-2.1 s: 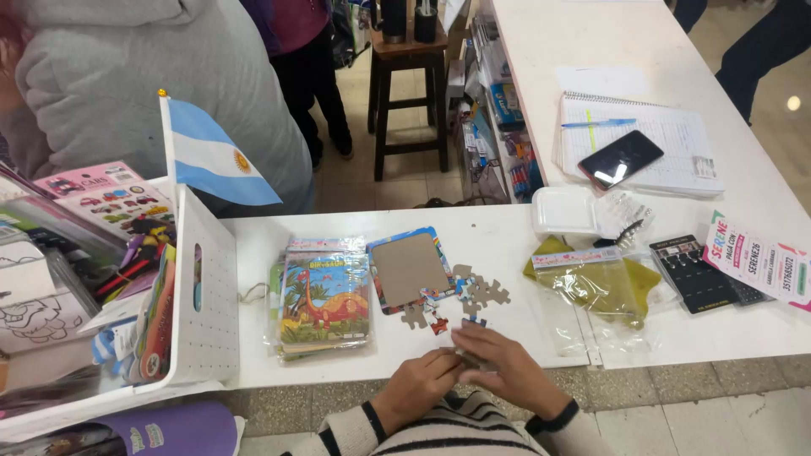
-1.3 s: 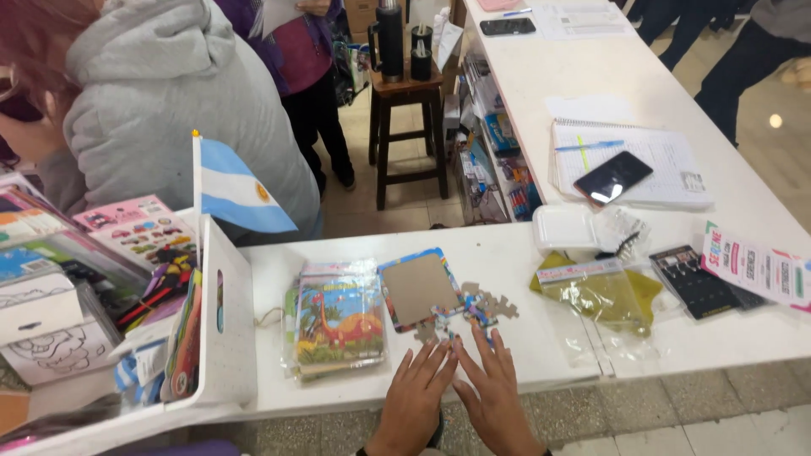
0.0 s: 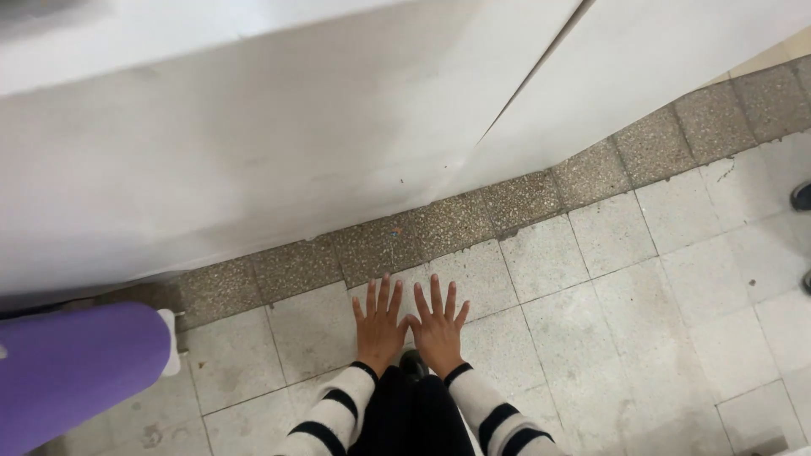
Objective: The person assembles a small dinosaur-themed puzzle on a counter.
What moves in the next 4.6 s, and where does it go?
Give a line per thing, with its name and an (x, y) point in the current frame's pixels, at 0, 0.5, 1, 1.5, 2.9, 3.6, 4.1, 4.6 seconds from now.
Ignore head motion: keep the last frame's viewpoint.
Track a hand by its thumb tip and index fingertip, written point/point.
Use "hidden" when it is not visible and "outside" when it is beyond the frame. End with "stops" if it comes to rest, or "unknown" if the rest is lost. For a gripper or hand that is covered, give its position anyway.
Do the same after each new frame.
light blue and orange puzzle piece: hidden (397, 273) (397, 273) (391, 291) (308, 300) hidden hidden hidden
left hand: (410, 317)/(398, 282) (404, 308)/(396, 273) (399, 327)/(391, 293) (395, 338)/(384, 302) (377, 308)/(387, 309) (309, 180)/(323, 193) (304, 157)/(296, 122) (261, 169)/(249, 133)
right hand: (409, 316)/(417, 285) (405, 300)/(411, 271) (405, 297)/(402, 280) (399, 291)/(405, 287) (382, 335)/(376, 324) (359, 143)/(348, 129) (343, 148)/(343, 95) (301, 195)/(288, 149)

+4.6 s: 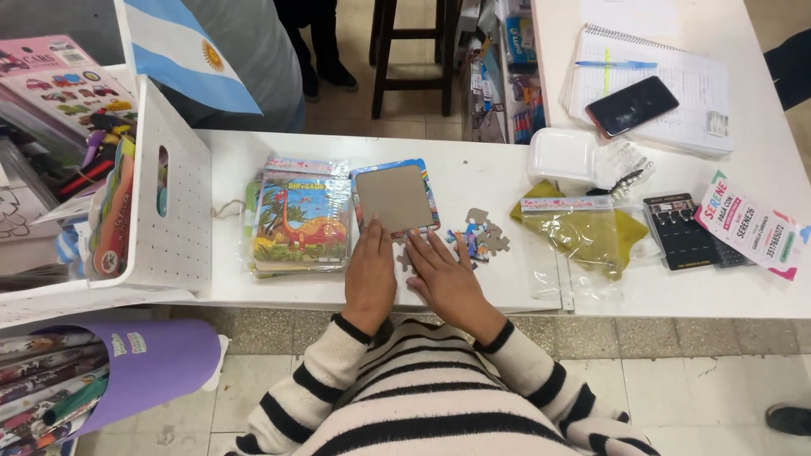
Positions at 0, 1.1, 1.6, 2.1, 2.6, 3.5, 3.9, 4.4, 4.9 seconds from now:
blue-bordered cardboard puzzle tray: (394, 199) (403, 211) (409, 214) (407, 222) stops
dark multicolored puzzle piece: hidden hidden hidden hidden hidden (444, 258) (436, 250) (388, 245) (432, 246)
blue puzzle piece: hidden hidden hidden (417, 268) (387, 267) hidden hidden hidden hidden
left hand: (387, 254)/(386, 226) (389, 241)/(394, 223) (394, 270)/(403, 265) (413, 268)/(416, 263) (377, 258)/(387, 251) (395, 278)/(403, 264) (413, 298)/(412, 273) (412, 301)/(399, 269) (409, 301)/(400, 286)
right hand: (410, 282)/(410, 246) (431, 237)/(446, 207) (422, 317)/(412, 313) (433, 264)/(431, 255) (454, 283)/(452, 270) (452, 260)/(449, 248) (448, 250)/(440, 240) (393, 249)/(374, 229) (441, 246)/(433, 224)

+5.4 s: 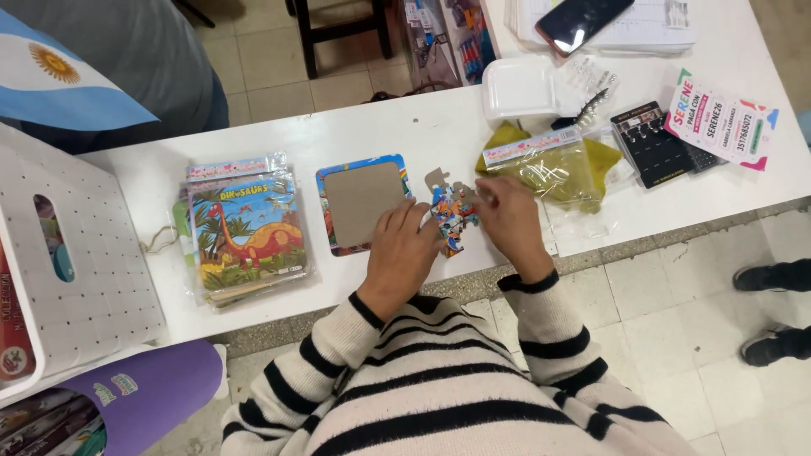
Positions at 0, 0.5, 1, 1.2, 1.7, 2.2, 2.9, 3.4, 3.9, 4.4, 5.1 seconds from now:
pale blue patterned puzzle piece: hidden hidden (419, 209) (423, 220) (425, 224) (401, 228) (413, 210) hidden hidden hidden hidden
left hand: (439, 247)/(435, 225) (446, 240)/(444, 212) (417, 212)/(430, 215) (424, 227)/(429, 211) (424, 235)/(433, 213) (405, 226)/(406, 216) (425, 216)/(414, 199) (433, 212)/(427, 192) (420, 203)/(414, 186) (434, 209)/(427, 172) (427, 290)/(423, 274)
right hand: (477, 197)/(479, 179) (460, 195)/(469, 190) (465, 202)/(467, 192) (464, 201)/(479, 181) (464, 204)/(467, 191) (454, 197)/(453, 179) (437, 201)/(455, 179) (448, 203)/(459, 185) (444, 202)/(454, 184) (472, 218)/(466, 205) (443, 180)/(429, 157)

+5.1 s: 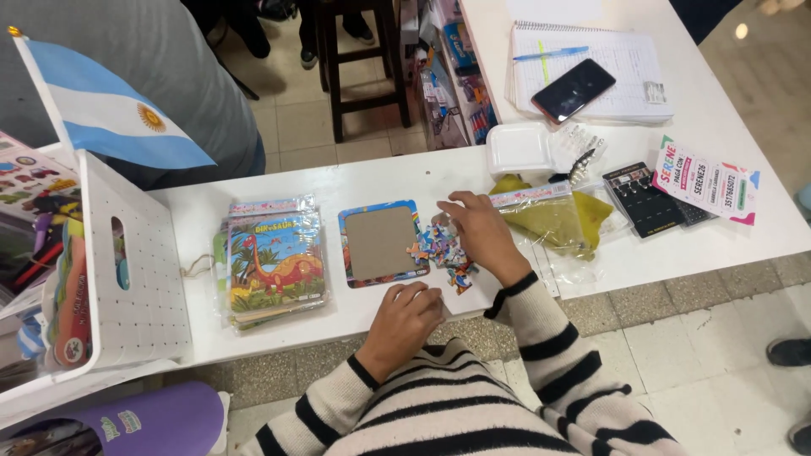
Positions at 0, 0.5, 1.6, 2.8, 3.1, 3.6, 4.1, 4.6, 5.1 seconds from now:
left hand: (440, 322)/(436, 307) (430, 256)/(432, 258) (432, 290)/(427, 277) (410, 265)/(403, 240) (407, 262)/(405, 253) (410, 255)/(406, 255) (428, 260)/(421, 237) (419, 286)/(414, 271) (437, 301)/(432, 282)
right hand: (455, 221)/(442, 200) (446, 228)/(453, 214) (436, 264)/(437, 243) (440, 252)/(442, 241) (453, 256)/(447, 251) (463, 259)/(457, 255) (474, 257)/(467, 245) (443, 282)/(442, 254) (435, 274)/(438, 254)

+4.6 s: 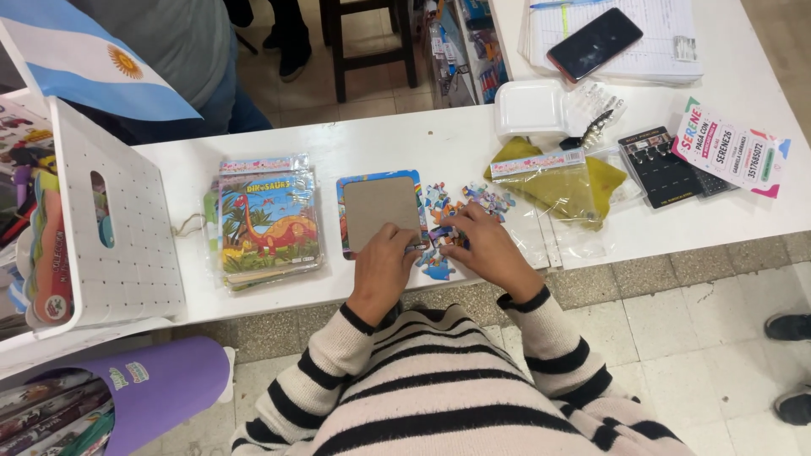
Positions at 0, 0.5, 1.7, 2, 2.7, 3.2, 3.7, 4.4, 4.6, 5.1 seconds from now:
left hand: (418, 256)/(414, 241) (437, 272)/(432, 252) (409, 263)/(412, 253) (406, 260)/(417, 257) (408, 263)/(423, 257) (416, 262)/(423, 259) (415, 266)/(423, 260) (411, 269)/(424, 257) (409, 268)/(423, 259) (410, 269)/(425, 264)
right hand: (444, 252)/(443, 224) (435, 244)/(439, 223) (489, 224)/(488, 202) (486, 225)/(492, 202) (456, 221)/(473, 209) (451, 212)/(442, 192) (456, 219)/(464, 198) (457, 213)/(463, 195) (464, 199)/(468, 181) (489, 232)/(493, 222)

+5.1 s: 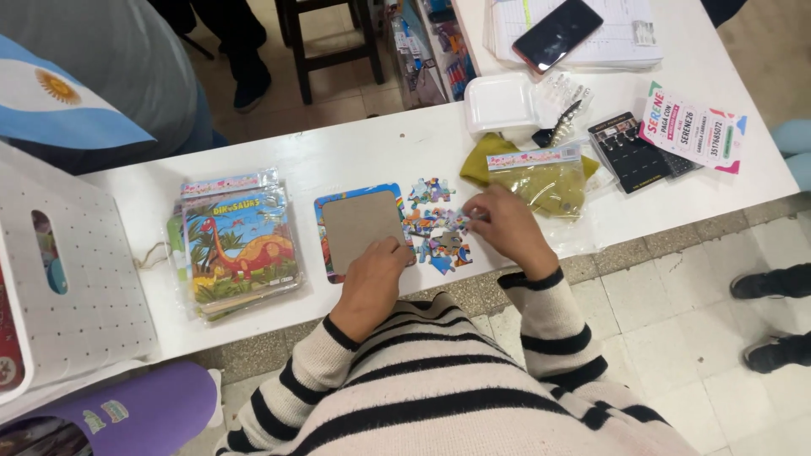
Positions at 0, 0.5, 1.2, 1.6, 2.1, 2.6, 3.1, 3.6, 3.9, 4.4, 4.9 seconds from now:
left hand: (393, 267)/(408, 261) (397, 265)/(411, 251) (428, 252)/(420, 227) (413, 239)/(418, 230) (427, 284)/(428, 259) (428, 279)/(421, 271) (431, 274)/(432, 258) (426, 278)/(434, 262) (428, 279)/(427, 261) (419, 268)/(415, 255) (408, 252)/(418, 228)
right hand: (471, 223)/(475, 213) (449, 246)/(455, 228) (461, 237)/(456, 215) (449, 242)/(448, 215) (446, 249)/(442, 231) (501, 219)/(504, 196) (453, 233)/(447, 215) (438, 243)/(443, 233) (448, 248)/(443, 234) (445, 243)/(447, 211) (451, 232)/(454, 209)

